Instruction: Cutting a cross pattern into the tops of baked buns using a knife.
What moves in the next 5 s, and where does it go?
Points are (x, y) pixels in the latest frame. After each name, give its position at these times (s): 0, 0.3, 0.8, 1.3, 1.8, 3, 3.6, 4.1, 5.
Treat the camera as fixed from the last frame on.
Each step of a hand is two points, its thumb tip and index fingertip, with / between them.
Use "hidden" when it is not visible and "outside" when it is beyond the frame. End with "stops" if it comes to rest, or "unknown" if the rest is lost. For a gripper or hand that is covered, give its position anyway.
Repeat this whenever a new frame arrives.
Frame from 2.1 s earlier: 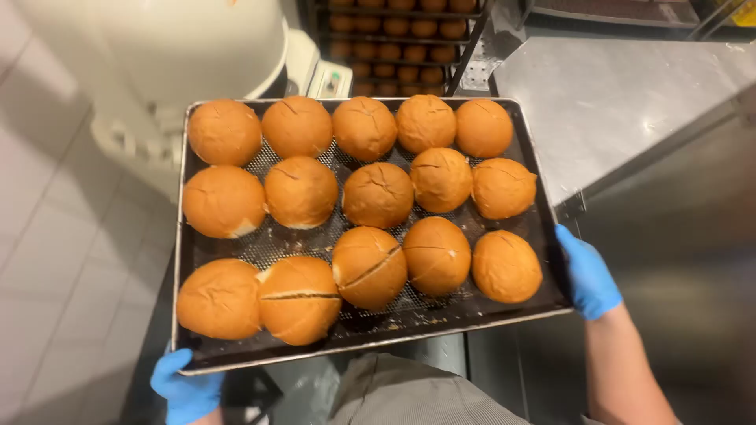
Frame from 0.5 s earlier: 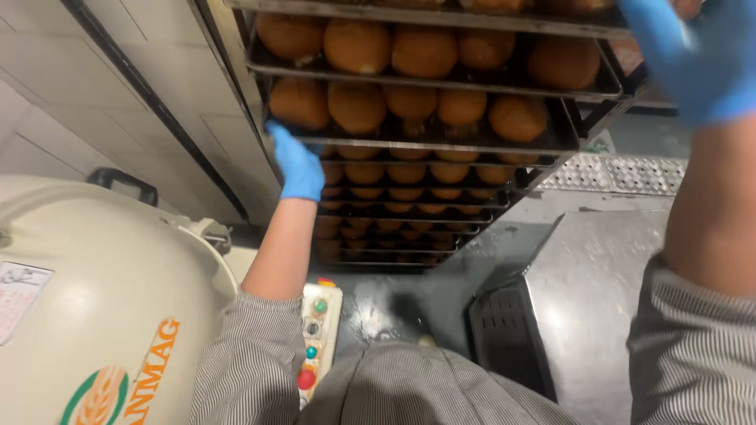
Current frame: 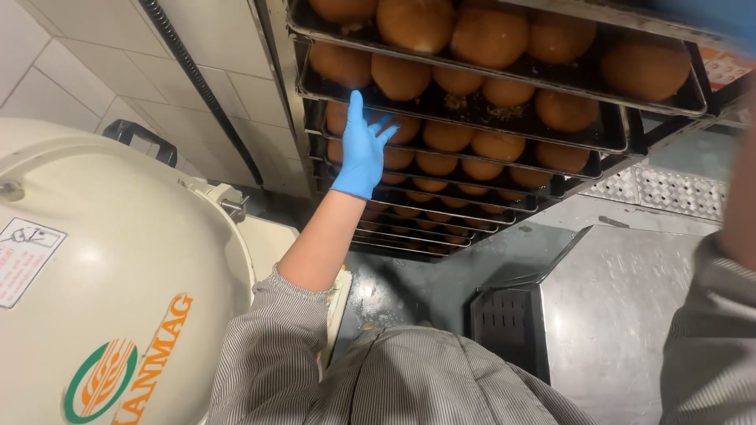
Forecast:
dark perforated baking tray of buns: (461, 100) (461, 100) (461, 100) outside outside (731, 15) (529, 87) (499, 70) (432, 123)
round baked bun: hidden hidden hidden hidden hidden outside (354, 172) (374, 140) (343, 121)
round baked bun: hidden hidden hidden hidden hidden outside (411, 118) (421, 84) (404, 83)
round baked bun: hidden hidden hidden hidden hidden outside (481, 78) (493, 36) (489, 43)
round baked bun: hidden hidden hidden hidden outside outside outside outside (464, 32)
round baked bun: hidden hidden hidden hidden hidden (575, 16) (394, 241) (426, 197) (410, 181)
round baked bun: hidden hidden hidden hidden outside (639, 9) (447, 190) (469, 153) (452, 155)
round baked bun: hidden hidden hidden hidden outside outside (501, 80) (484, 68) (484, 110)
round baked bun: hidden hidden hidden hidden outside outside (584, 30) (557, 12) (533, 73)
round baked bun: hidden hidden hidden hidden outside outside outside outside (552, 57)
round baked bun: hidden hidden hidden hidden outside (556, 143) (438, 307) (469, 261) (438, 251)
round baked bun: hidden hidden hidden hidden outside (594, 150) (471, 218) (468, 195) (408, 237)
round baked bun: hidden hidden hidden hidden outside (706, 126) (544, 172) (529, 144) (459, 205)
round baked bun: hidden hidden hidden hidden outside outside (639, 142) (612, 103) (518, 170)
round baked bun: hidden hidden hidden hidden outside outside outside (696, 21) (578, 140)
left hand: (356, 96)/(359, 95) (403, 99)/(406, 103) (424, 193)/(439, 181) (530, 194)/(543, 193) (625, 151)/(636, 153) (464, 159)/(472, 150) (373, 251)/(396, 228) (393, 237)/(389, 229) (523, 110)/(493, 84)

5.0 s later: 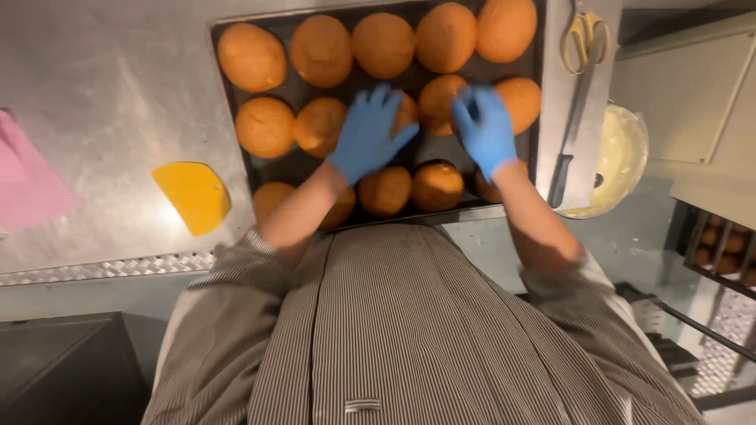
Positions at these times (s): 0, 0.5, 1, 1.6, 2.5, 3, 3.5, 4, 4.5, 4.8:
round baked bun: (252, 57) (252, 57) (252, 57) outside (232, 71) stops
round baked bun: (321, 51) (321, 51) (321, 51) (257, 18) (302, 46) stops
round baked bun: (384, 45) (384, 45) (332, 31) (366, 71) stops
round baked bun: (506, 27) (506, 27) (460, 45) (484, 35) stops
round baked bun: (266, 126) (266, 126) (266, 126) (266, 126) (244, 144) (264, 133) stops
round baked bun: (321, 126) (321, 126) (321, 126) (321, 126) (283, 143) (314, 110) stops
round baked bun: (393, 114) (370, 140) (371, 132) stops
round baked bun: (444, 104) (421, 140) (422, 124) stops
round baked bun: (273, 201) (273, 201) (273, 201) (273, 201) (255, 202) (249, 202) (278, 217) (260, 201) stops
round baked bun: (338, 208) (338, 208) (338, 208) (338, 208) (338, 208) (286, 205) (310, 206) (301, 189) stops
round baked bun: (437, 187) (437, 187) (437, 187) (437, 187) (437, 187) (437, 187) (437, 187) (418, 173) (418, 181) (418, 181)
round baked bun: (490, 185) (490, 185) (490, 185) (490, 185) (490, 185) (490, 185) (490, 185) (490, 185) (486, 167) (479, 180)
left hand: (415, 127)/(403, 92) (401, 136)/(378, 118) (408, 44)/(385, 28) (242, 12)/(225, 16) (250, 134)/(226, 133) (272, 237)/(257, 178) (281, 241)/(269, 203) (399, 182)/(372, 161) (398, 183)/(380, 161) (414, 194)/(396, 178)
right hand: (455, 103)/(462, 100) (414, 129)/(438, 117) (447, 28)/(466, 16) (275, 25)/outside (282, 167)/(280, 129) (288, 204)/(283, 174) (312, 215)/(303, 186) (402, 188)/(408, 165) (471, 153)/(483, 143) (471, 190)/(480, 167)

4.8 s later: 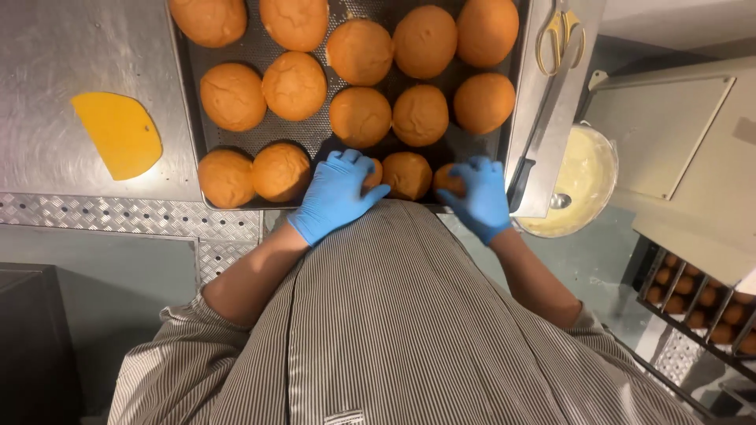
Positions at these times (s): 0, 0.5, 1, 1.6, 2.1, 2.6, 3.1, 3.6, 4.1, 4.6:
long serrated knife with black handle: (542, 128) (542, 128) (542, 128) (557, 129) (373, 85) (355, 93) (323, 106) stops
round baked bun: (208, 18) (208, 18) (210, 1) (157, 7) (224, 94) (290, 126) (232, 138) (234, 189) (220, 190) (279, 168)
round baked bun: (484, 103) (469, 99) (448, 128) stops
round baked bun: (364, 174) (332, 175) stops
left hand: (384, 188)/(367, 169) (228, 51)/(196, 24) (204, 10)/(171, 4) (119, 22)/outside (133, 110)/(230, 39) (267, 129)/(324, 91) (212, 139)/(277, 92) (165, 152)/(279, 105) (202, 153)/(279, 96) (261, 144)/(320, 109)
right hand: (444, 190)/(455, 167) (461, 90)/(492, 67) (498, 122)/(521, 110) (512, 193)/(513, 198) (418, 219)/(412, 202) (387, 220)/(386, 203) (386, 230)/(388, 214) (385, 226)/(382, 213) (389, 238)/(391, 224) (384, 226)/(390, 218)

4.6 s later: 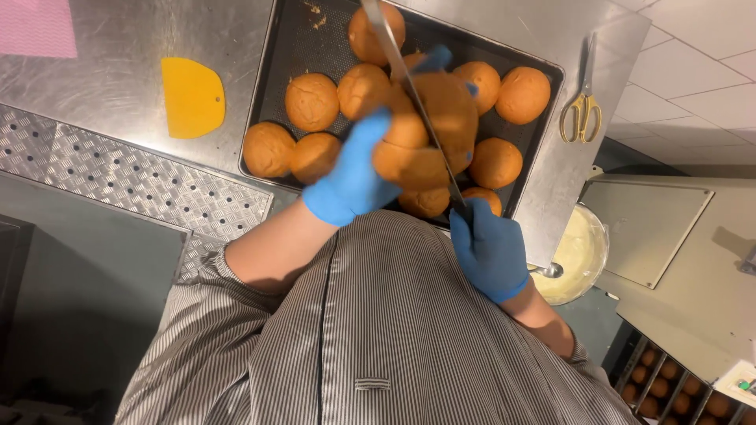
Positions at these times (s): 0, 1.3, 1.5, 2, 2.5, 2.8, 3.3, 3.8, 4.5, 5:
long serrated knife with black handle: (419, 109) (416, 111) (438, 99) (407, 83) (505, 62) (561, 80) (585, 56) (549, 56) (427, 88) (433, 88)
round baked bun: (425, 130) (387, 78) (434, 114) (394, 68) (330, 4) (311, 11) stops
round baked bun: (376, 32) (376, 32) (376, 32) (376, 32) (376, 32) (390, 25) (483, 84) (443, 118) (420, 79) (441, 106)
left hand: (386, 118)/(431, 107) (362, 88)/(400, 78) (400, 114)/(430, 95) (383, 90)/(392, 74) outside (402, 39)/outside (480, 126)/(494, 29) (401, 94)/(463, 85) (385, 89)/(438, 104) (396, 103)/(448, 80)
right hand: (456, 218)/(462, 213) (459, 231)/(463, 221) (454, 206)/(465, 202) (437, 175)/(445, 170) (508, 171)/(506, 165) (537, 178)/(528, 179) (525, 128)/(526, 116) (527, 155)/(518, 142) (468, 210)/(475, 204) (464, 206)/(470, 202)

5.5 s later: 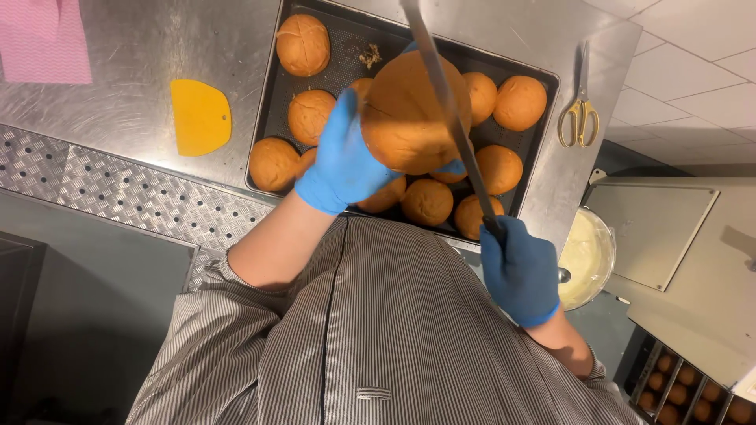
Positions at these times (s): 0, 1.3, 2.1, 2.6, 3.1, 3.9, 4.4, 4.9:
long serrated knife with black handle: (452, 116) (416, 114) (438, 116) (456, 123) (449, 113) (531, 95) (591, 66) (543, 73)
round baked bun: (415, 112) (434, 140) (410, 77) (443, 114) (444, 118) (373, 18) (358, 50) (358, 50)
round baked bun: (416, 80) (416, 80) (416, 80) (416, 80) (416, 80) (416, 80) (463, 84) (455, 136)
left hand: (365, 99)/(421, 91) (358, 98)/(440, 90) (358, 66)/(419, 56) (393, 96)/(438, 94) (402, 123)/(438, 109) (394, 52)/(390, 13) (458, 120)/(458, 59) (407, 121)/(435, 92)
right hand: (483, 231)/(491, 221) (467, 222)/(475, 217) (469, 237)/(475, 229) (470, 240)/(476, 232) (461, 228)/(468, 223) (515, 176)/(513, 184) (521, 152)/(519, 148) (497, 128)/(488, 115)

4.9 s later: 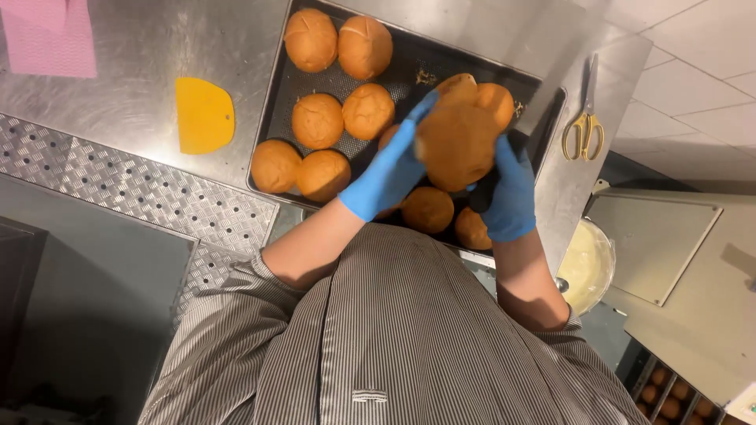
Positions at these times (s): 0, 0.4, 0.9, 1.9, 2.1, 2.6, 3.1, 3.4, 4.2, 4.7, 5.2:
long serrated knife with black handle: (549, 85) (449, 64) (521, 77) (427, 121) (414, 122) (446, 131) (452, 135) (447, 130) (412, 123) (455, 136) (463, 129)
round baked bun: (456, 144) (369, 164) (373, 156) (439, 164) (418, 144) (399, 132) (428, 147) (442, 158) (425, 154) (411, 138) (455, 154)
round baked bun: (457, 89) (446, 92) (473, 118) (470, 126) stops
left hand: (410, 125)/(440, 97) (312, 145)/(373, 137) (314, 145)/(388, 109) (399, 171)/(430, 152) (376, 147)/(425, 129) (350, 119)/(395, 107) (391, 113)/(441, 107) (407, 134)/(448, 129) (376, 132)/(435, 119) (370, 112)/(419, 107) (423, 145)/(452, 119)
right hand: (499, 137)/(492, 122) (431, 96)/(422, 86) (498, 130)/(487, 138) (450, 226)/(458, 222) (449, 234)/(456, 231) (477, 244)/(482, 239) (473, 241)/(480, 236) (469, 231)/(478, 229) (456, 234)/(463, 227) (472, 247)/(472, 237) (463, 233)/(470, 229)

